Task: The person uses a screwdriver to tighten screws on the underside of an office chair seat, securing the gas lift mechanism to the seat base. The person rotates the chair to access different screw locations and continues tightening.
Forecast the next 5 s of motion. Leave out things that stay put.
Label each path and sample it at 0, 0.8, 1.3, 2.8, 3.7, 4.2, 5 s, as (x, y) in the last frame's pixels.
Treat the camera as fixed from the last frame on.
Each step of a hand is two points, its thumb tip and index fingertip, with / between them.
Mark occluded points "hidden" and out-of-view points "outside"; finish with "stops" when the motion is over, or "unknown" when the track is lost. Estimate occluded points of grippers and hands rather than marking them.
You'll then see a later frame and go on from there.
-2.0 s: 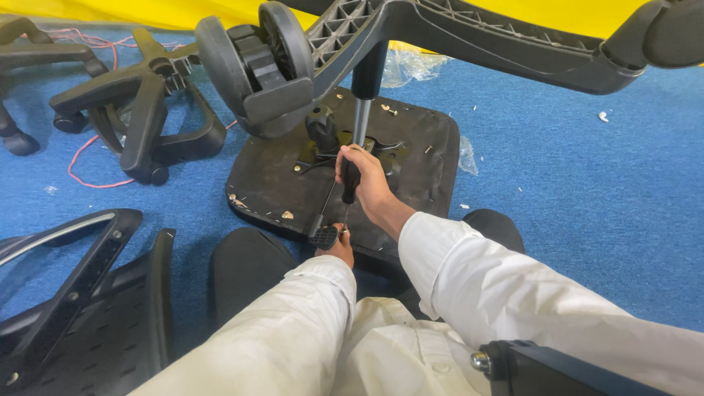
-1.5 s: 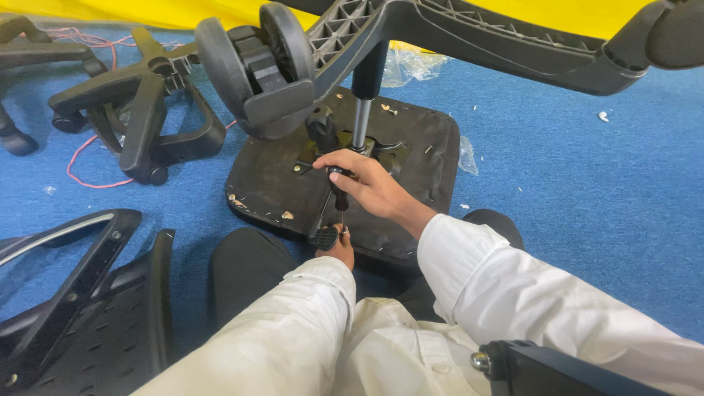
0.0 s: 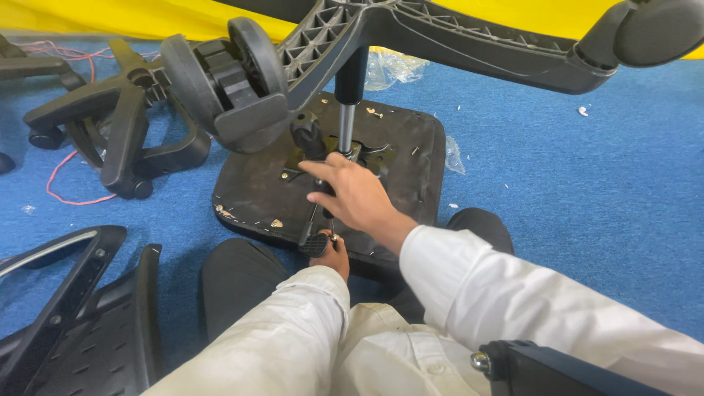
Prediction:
right hand: (315, 198)/(304, 159) (322, 194)/(312, 159) (316, 199)/(305, 166) (300, 195)/(288, 171) (307, 190)/(299, 173) (304, 186)/(301, 170) (307, 190)/(296, 172)

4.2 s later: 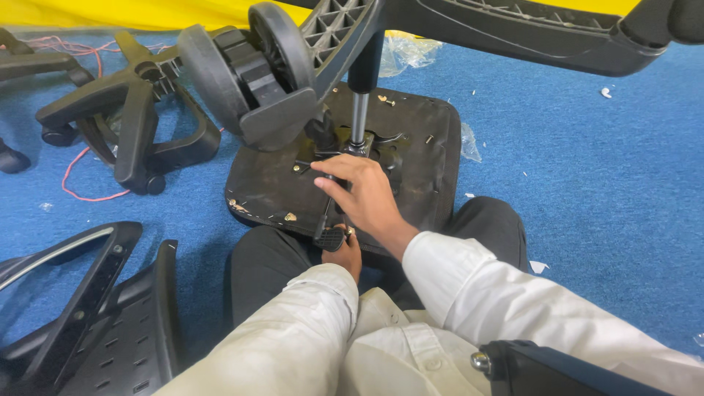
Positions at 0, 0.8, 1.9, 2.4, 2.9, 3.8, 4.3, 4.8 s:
right hand: (320, 182)/(317, 165) (324, 186)/(312, 168) (325, 186)/(316, 168) (323, 191)/(308, 167) (337, 180)/(327, 153) (320, 194)/(315, 170) (331, 186)/(318, 164) (333, 189)/(321, 167)

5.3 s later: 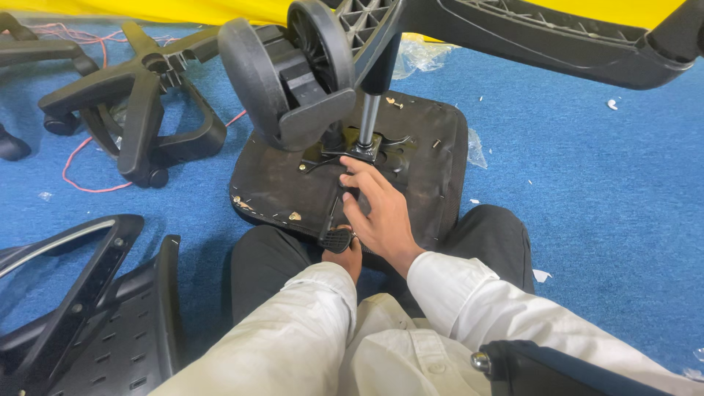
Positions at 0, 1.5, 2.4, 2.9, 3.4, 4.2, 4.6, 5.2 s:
right hand: (344, 195)/(346, 181) (344, 197)/(338, 178) (339, 198)/(333, 173) (346, 195)/(334, 174) (342, 193)/(326, 174) (331, 206)/(321, 180) (341, 196)/(327, 172) (334, 205)/(322, 178)

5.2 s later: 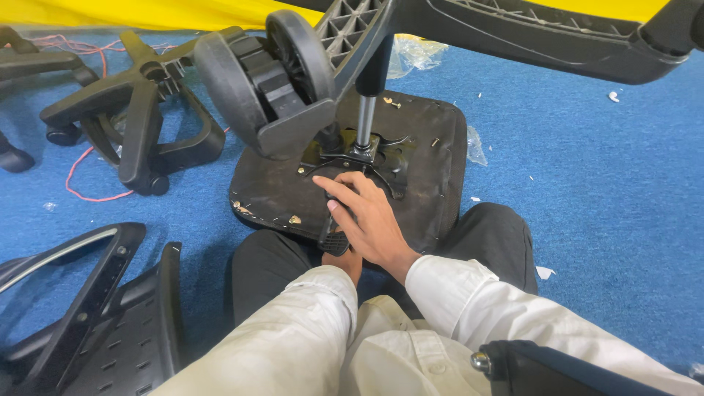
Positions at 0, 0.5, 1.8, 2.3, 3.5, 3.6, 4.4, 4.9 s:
right hand: (331, 207)/(318, 180) (348, 197)/(336, 169) (341, 195)/(340, 182) (331, 207)/(329, 187) (335, 210)/(320, 181) (335, 209)/(323, 179) (336, 194)/(330, 171) (338, 192)/(334, 172)

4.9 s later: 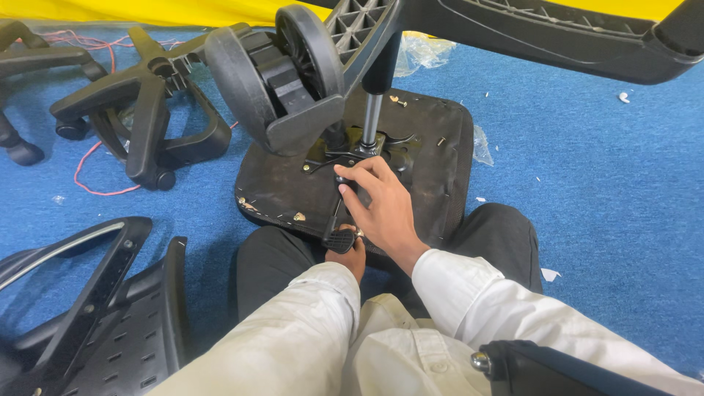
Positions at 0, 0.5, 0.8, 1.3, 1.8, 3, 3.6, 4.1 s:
right hand: (344, 190)/(340, 170) (342, 193)/(336, 171) (346, 191)/(346, 170) (351, 192)/(352, 171) (354, 190)/(357, 172) (349, 183)/(343, 161) (352, 179)/(345, 156) (356, 179)/(347, 158)

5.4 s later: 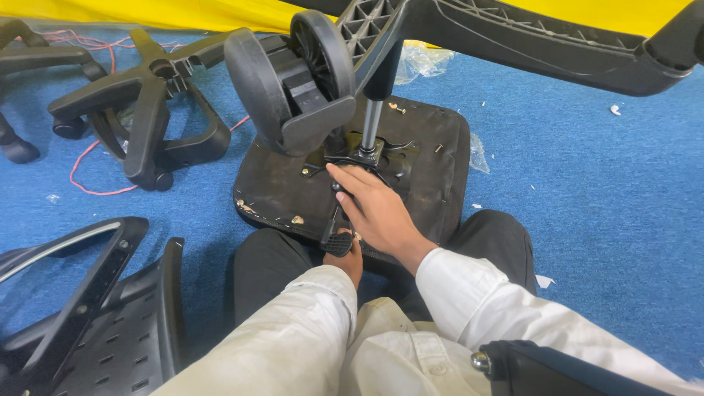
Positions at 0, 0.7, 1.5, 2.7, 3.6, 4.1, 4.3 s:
right hand: (339, 196)/(328, 165) (349, 193)/(345, 156) (335, 209)/(323, 180) (341, 201)/(343, 188) (338, 208)/(342, 190) (340, 211)/(345, 200) (342, 201)/(345, 189)

